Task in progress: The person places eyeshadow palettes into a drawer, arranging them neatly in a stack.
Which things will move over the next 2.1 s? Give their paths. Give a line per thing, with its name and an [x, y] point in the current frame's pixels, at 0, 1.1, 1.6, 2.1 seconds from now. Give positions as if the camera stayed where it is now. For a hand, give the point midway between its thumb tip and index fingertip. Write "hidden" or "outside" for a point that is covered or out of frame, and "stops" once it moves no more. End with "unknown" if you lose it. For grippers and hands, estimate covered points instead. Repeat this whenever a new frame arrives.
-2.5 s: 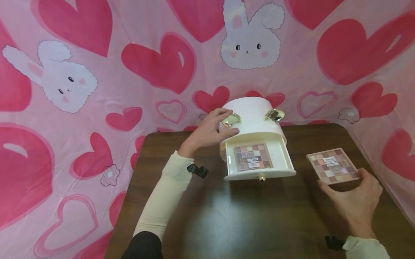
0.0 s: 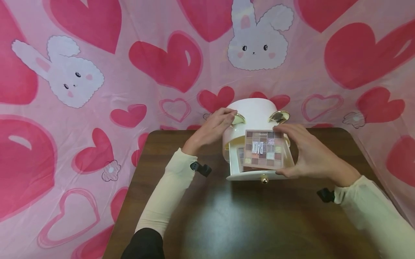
square eyeshadow palette: [263, 150] [258, 155] stops
right hand: [277, 152] [269, 154] stops

